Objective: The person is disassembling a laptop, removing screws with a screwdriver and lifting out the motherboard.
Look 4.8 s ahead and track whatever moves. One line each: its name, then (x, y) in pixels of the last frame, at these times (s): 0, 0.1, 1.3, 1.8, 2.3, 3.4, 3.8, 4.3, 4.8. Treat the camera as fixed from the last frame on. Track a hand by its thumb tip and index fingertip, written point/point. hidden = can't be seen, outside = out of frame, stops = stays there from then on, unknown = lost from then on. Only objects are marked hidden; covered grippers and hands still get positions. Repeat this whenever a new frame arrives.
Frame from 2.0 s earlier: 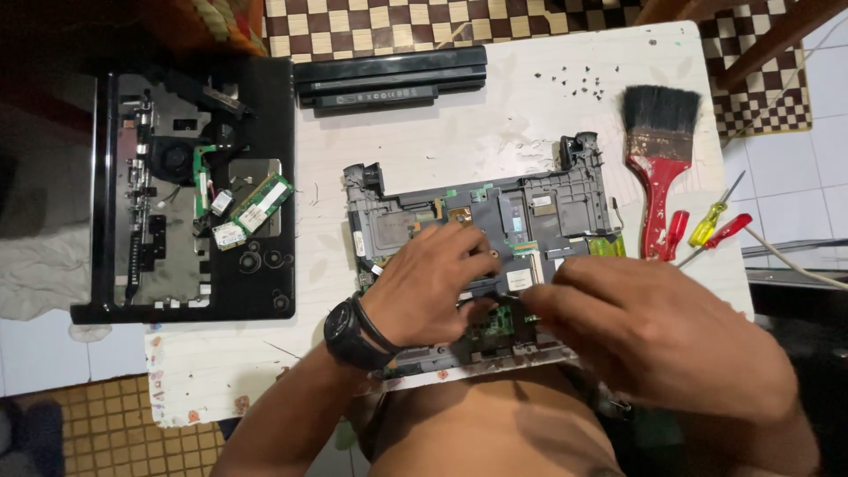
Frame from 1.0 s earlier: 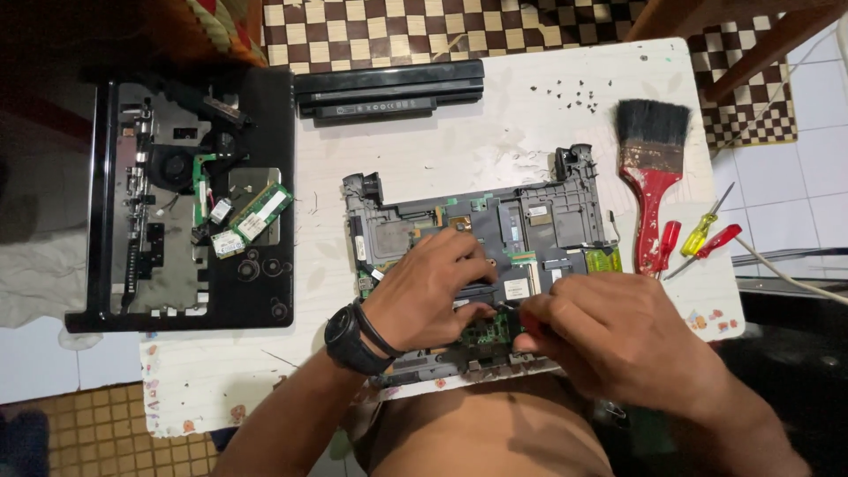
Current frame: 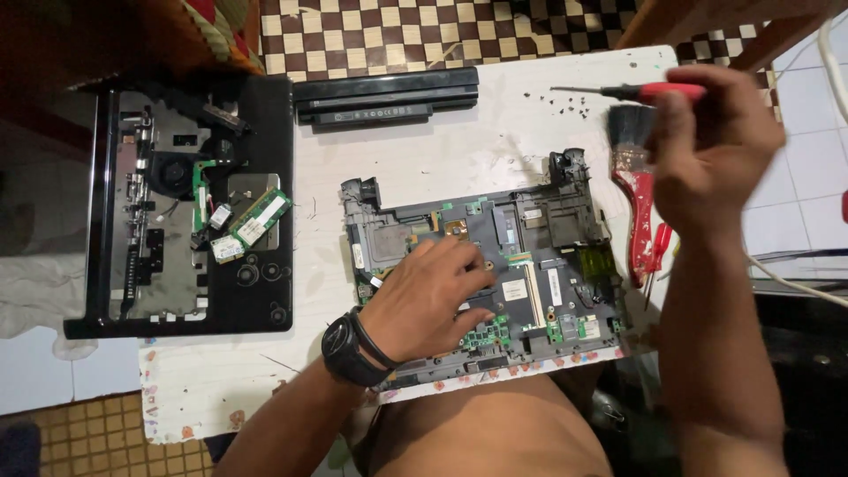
red-handled screwdriver with black collar: (631, 91) (599, 93) (593, 101) (611, 103) (632, 100) (628, 103) (612, 115) (607, 131) (602, 139)
tiny black screw: hidden hidden hidden hidden hidden (542, 97) (528, 118) (517, 132) (512, 138)
left hand: (491, 317)/(488, 285) (501, 307)/(488, 284) (454, 238)/(444, 227) (503, 178)/(496, 155) (549, 114)/(542, 102) (541, 86)/(537, 96) (525, 109)/(526, 119) (508, 118)/(515, 133) (507, 122)/(513, 141)
right hand: (670, 88)/(667, 82) (626, 91)/(627, 81) (621, 100)/(622, 90) (645, 95)/(642, 92) (671, 93)/(667, 90) (669, 96)/(662, 91) (657, 109)/(649, 101) (662, 130)/(650, 116) (653, 139)/(642, 123)

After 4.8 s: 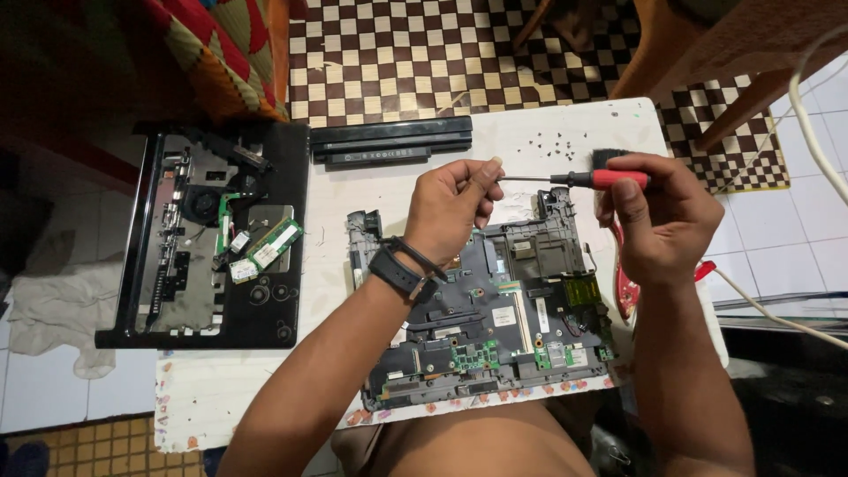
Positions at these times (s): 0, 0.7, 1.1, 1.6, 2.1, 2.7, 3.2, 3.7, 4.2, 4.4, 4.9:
red-handled screwdriver with black collar: (579, 179) (570, 186) (574, 189) (557, 200) (571, 204) (546, 286) (480, 301) (470, 304) (468, 307) (455, 301) (446, 295)
tiny black screw: (502, 178) hidden hidden hidden (483, 195) (471, 297) hidden hidden hidden hidden hidden
left hand: (497, 164)/(504, 180) (491, 165)/(497, 187) (483, 164)/(496, 182) (478, 164)/(489, 182) (441, 191)/(449, 187) (444, 344)/(433, 313) (442, 335)/(433, 313) (440, 334)/(436, 306) (453, 315)/(460, 304) (461, 324)/(458, 305) (451, 311)/(443, 308)
right hand: (621, 180)/(614, 166) (609, 192)/(608, 173) (614, 200)/(613, 180) (587, 219)/(591, 200) (613, 219)/(615, 192) (585, 287)/(579, 271) (484, 313)/(498, 289) (467, 319)/(474, 291) (458, 321)/(450, 279) (447, 319)/(463, 298) (448, 301)/(439, 283)

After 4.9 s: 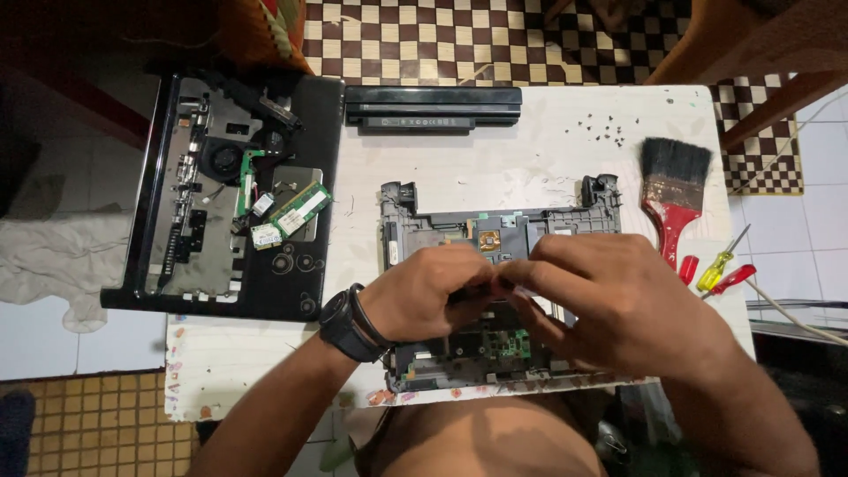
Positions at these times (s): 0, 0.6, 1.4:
left hand: (497, 303)/(488, 299) (494, 309)/(507, 302) (500, 308)/(508, 295)
right hand: (508, 295)/(501, 275) (506, 315)/(530, 313) (496, 305)/(522, 291)

